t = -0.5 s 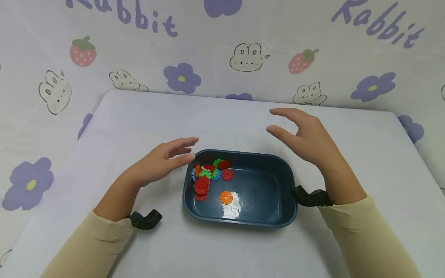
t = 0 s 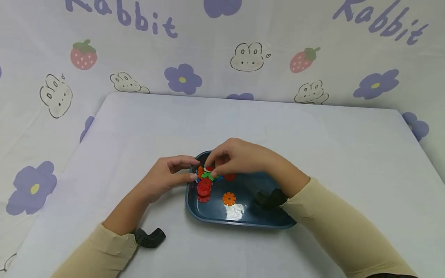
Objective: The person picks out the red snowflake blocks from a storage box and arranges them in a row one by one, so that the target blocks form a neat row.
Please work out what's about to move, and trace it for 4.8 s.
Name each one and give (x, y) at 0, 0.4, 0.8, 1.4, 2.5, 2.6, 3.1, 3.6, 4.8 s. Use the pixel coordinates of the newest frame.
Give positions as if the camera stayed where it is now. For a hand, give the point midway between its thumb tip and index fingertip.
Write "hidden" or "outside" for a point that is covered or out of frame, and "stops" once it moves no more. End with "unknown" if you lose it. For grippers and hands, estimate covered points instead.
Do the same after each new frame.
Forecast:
red snowflake block: (205, 185) (203, 185) (204, 181) (237, 138) (289, 127) stops
right hand: (215, 169) (207, 179) (211, 176) (237, 139) (285, 130) (284, 130) (285, 131) (287, 124) (217, 152)

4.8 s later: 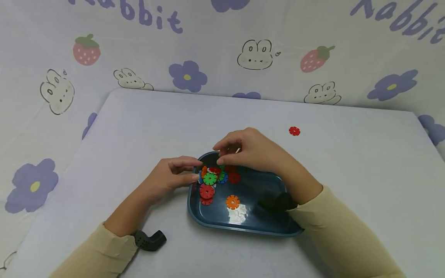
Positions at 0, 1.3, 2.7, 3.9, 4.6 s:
red snowflake block: (207, 192) (208, 188) (223, 162) (288, 112) (308, 122)
right hand: (221, 155) (215, 182) (224, 163) (283, 116) (301, 122)

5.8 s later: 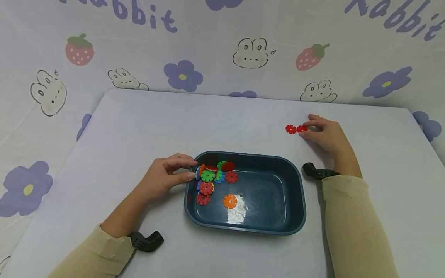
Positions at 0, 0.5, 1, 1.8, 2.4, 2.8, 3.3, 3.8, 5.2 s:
right hand: (298, 129) (298, 130) (298, 131) (297, 131) (298, 112) (259, 110) (215, 168) (215, 173) (216, 172)

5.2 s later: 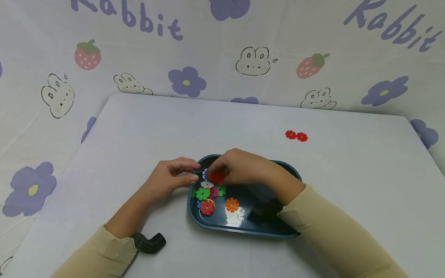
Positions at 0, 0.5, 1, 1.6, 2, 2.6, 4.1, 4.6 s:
red snowflake block: (216, 177) (226, 166) (246, 148) (299, 122) (315, 129) (314, 136) stops
right hand: (219, 175) (227, 167) (246, 149) (292, 124) (307, 129) (307, 135) (306, 136) unknown

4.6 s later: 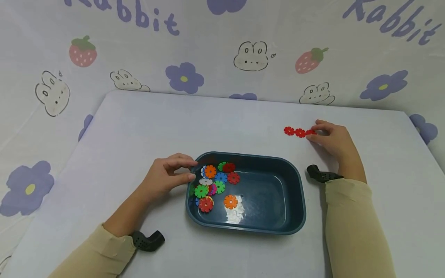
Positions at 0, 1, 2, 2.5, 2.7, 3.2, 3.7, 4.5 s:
red snowflake block: (229, 168) (229, 168) (229, 168) (229, 168) (228, 176) (228, 178) (228, 179) (228, 172)

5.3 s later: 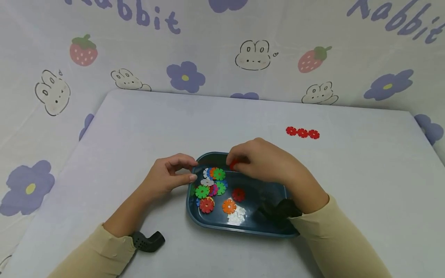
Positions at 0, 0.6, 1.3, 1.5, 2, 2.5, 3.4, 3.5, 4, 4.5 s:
red snowflake block: (235, 164) (267, 134) (313, 117) (321, 118) (332, 124) (327, 132) stops
right hand: (233, 165) (263, 135) (305, 117) (313, 117) (323, 124) (319, 131) stops

